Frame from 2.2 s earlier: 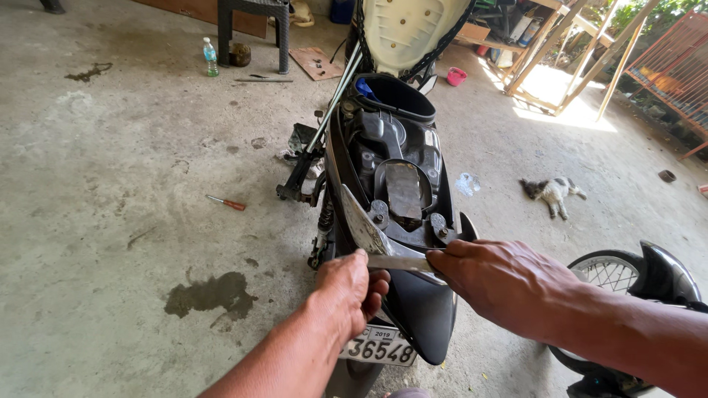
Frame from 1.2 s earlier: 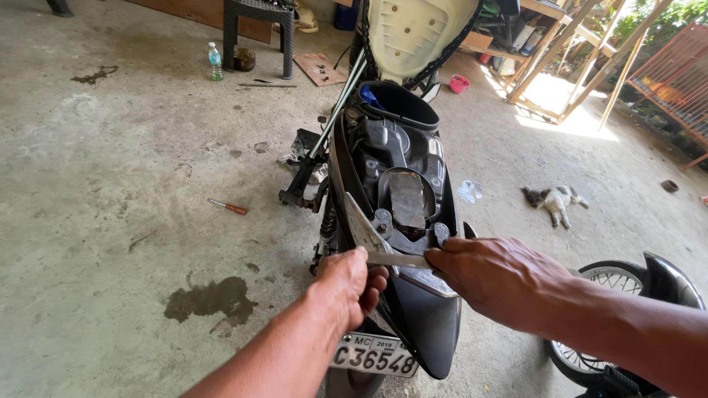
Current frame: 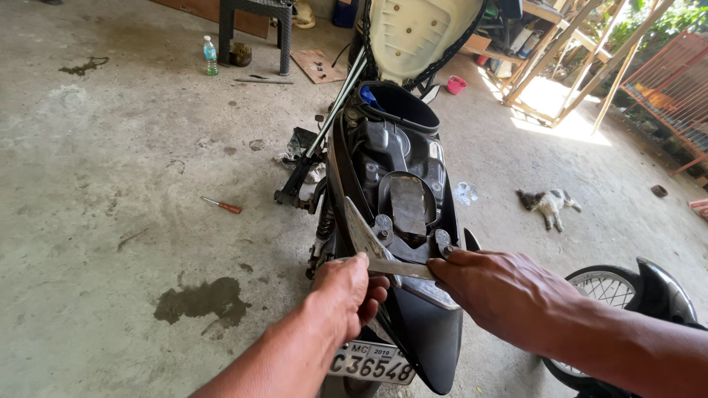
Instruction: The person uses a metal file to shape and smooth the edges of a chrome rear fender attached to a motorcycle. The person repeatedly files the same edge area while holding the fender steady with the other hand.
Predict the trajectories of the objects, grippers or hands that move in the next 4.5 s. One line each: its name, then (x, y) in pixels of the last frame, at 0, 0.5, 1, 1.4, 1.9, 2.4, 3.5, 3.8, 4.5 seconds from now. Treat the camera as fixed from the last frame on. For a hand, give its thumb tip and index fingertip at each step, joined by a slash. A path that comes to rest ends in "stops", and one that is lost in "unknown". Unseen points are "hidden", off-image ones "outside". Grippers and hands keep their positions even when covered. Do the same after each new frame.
flat metal file: (408, 270) (415, 285) (421, 297) (412, 281) (410, 276) (417, 283) (417, 273) stops
left hand: (359, 257)/(378, 276) (363, 275)/(385, 294) (370, 279)/(392, 298) (363, 264)/(382, 278) (360, 262)/(379, 277) (364, 264)/(384, 278) (370, 263)/(389, 273) (370, 257)/(387, 266) (363, 255)/(384, 272)
right hand: (438, 279)/(421, 260) (456, 302)/(441, 277) (459, 312)/(443, 287) (453, 301)/(434, 279) (455, 301)/(448, 294) (464, 300)/(453, 290) (461, 291)/(452, 281) (454, 285)/(447, 278) (452, 289)/(442, 276)

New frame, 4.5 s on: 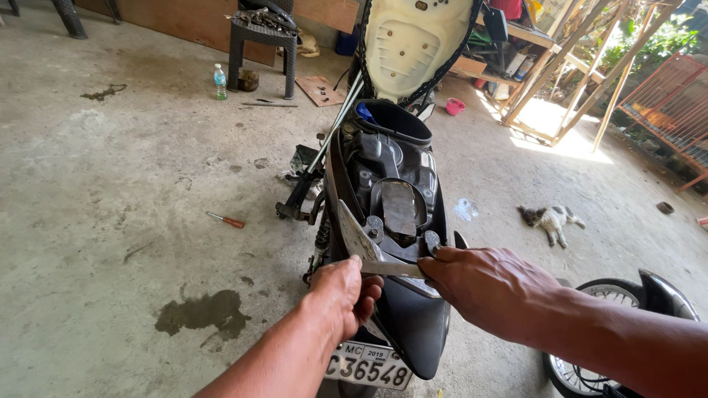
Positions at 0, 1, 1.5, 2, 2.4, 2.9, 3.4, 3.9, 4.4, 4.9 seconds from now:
flat metal file: (399, 269) (394, 274) (391, 277) (385, 274) (386, 272) (388, 272) (381, 269) (386, 274) (391, 277) (388, 268)
left hand: (351, 255)/(371, 272) (362, 280)/(376, 280) (363, 285)/(378, 285) (362, 281)/(373, 277) (359, 280)/(376, 278) (358, 281)/(374, 278) (359, 280)/(374, 277) (361, 285)/(374, 280) (365, 286)/(381, 282) (365, 279)/(379, 274)
right hand: (430, 281)/(423, 272) (422, 275)/(411, 284) (421, 277)/(427, 292) (414, 274)/(410, 288) (413, 276)/(416, 290) (413, 270)/(416, 282) (408, 271)/(414, 286) (414, 272)/(426, 286) (418, 280)/(433, 293) (416, 276)/(415, 285)

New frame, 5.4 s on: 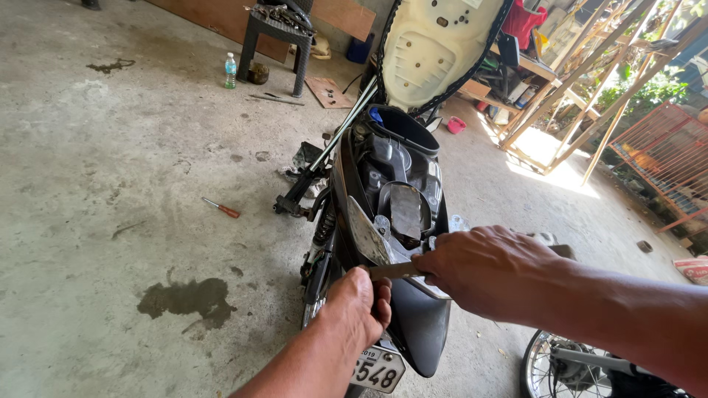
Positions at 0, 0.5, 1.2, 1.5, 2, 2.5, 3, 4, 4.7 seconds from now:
flat metal file: (398, 270) (391, 264) (394, 265) (396, 264) (390, 255) (388, 257) (384, 255) (402, 277) (391, 263)
left hand: (361, 277)/(380, 276) (360, 274)/(378, 272) (360, 271)/(378, 271) (359, 270)/(376, 270) (360, 265)/(375, 263) (354, 263)/(370, 260) (356, 266)/(371, 262) (364, 280)/(384, 284) (361, 269)/(376, 268)
right hand: (420, 273)/(424, 278) (426, 269)/(424, 278) (425, 273)/(430, 281) (422, 274)/(420, 277) (419, 262)/(426, 274) (415, 256)/(434, 273) (416, 257)/(431, 273) (445, 282)/(439, 289) (422, 262)/(427, 278)

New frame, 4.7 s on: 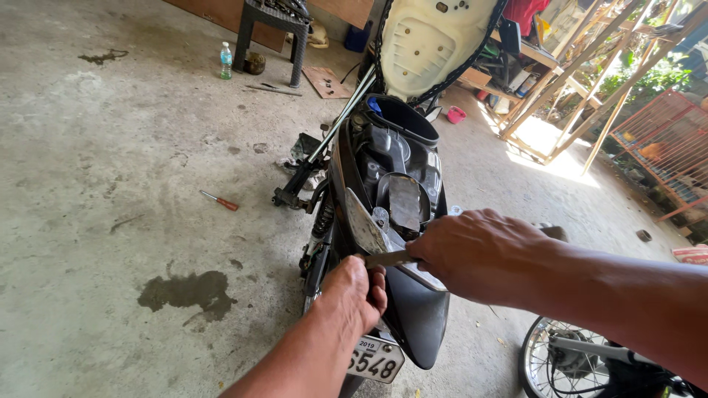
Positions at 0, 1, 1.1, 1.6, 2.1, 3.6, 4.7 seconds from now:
right hand: (424, 257)/(429, 273) (410, 254)/(433, 265) (413, 254)/(438, 266) (417, 251)/(443, 266) (425, 254)/(430, 268) (437, 266)/(432, 278) (430, 274)/(413, 276)

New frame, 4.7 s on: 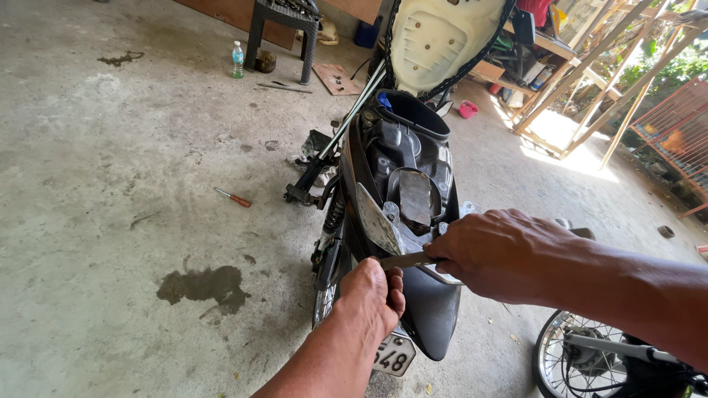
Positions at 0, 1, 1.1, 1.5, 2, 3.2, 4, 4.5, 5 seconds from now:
flat metal file: (409, 260) (413, 255) (407, 251) (406, 251) (404, 250) (395, 240) (388, 211) (387, 218) (386, 220)
left hand: (378, 269)/(394, 267) (373, 261)/(392, 261) (372, 261)/(389, 261) (373, 258)/(388, 257) (372, 258)/(387, 255) (362, 252)/(380, 251) (358, 180)/(355, 201) (356, 197)/(353, 203) (354, 203)/(351, 208)
right hand: (441, 267)/(424, 269) (441, 265)/(433, 267) (437, 264)/(427, 264) (441, 264)/(427, 263) (431, 257)/(424, 258) (419, 244)/(432, 253) (403, 215)/(422, 230) (399, 226)/(420, 230) (401, 227)/(421, 234)

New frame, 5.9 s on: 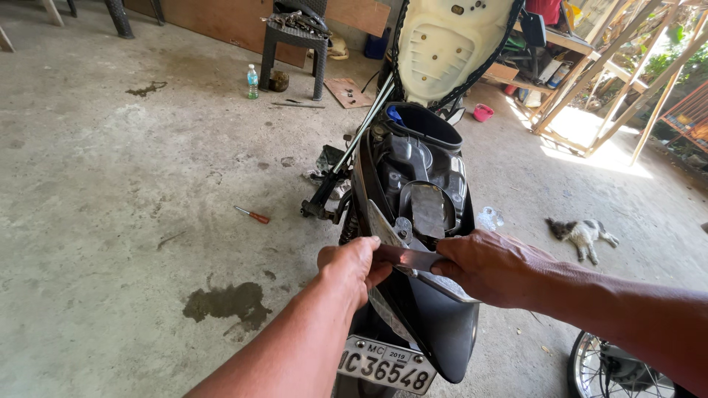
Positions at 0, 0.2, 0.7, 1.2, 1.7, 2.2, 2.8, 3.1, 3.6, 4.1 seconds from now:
flat metal file: (414, 259) (413, 254) (429, 261) (448, 295) (459, 302) (458, 303) (454, 304) (451, 295) (449, 297) (443, 290)
left hand: (375, 239)/(377, 247) (375, 234)/(375, 241) (385, 238)/(384, 242) (409, 274)/(418, 286) (415, 287)/(427, 291) (414, 286)/(427, 292) (411, 280)/(424, 296) (405, 275)/(420, 289) (407, 273)/(419, 285) (402, 270)/(417, 281)
right hand: (430, 267)/(451, 272) (429, 266)/(453, 273) (450, 276)/(464, 281) (480, 327)/(466, 294) (495, 332)/(480, 315) (494, 327)/(481, 315) (496, 331)/(484, 322) (496, 325)/(479, 317) (488, 321)/(473, 311) (482, 317)/(471, 310)

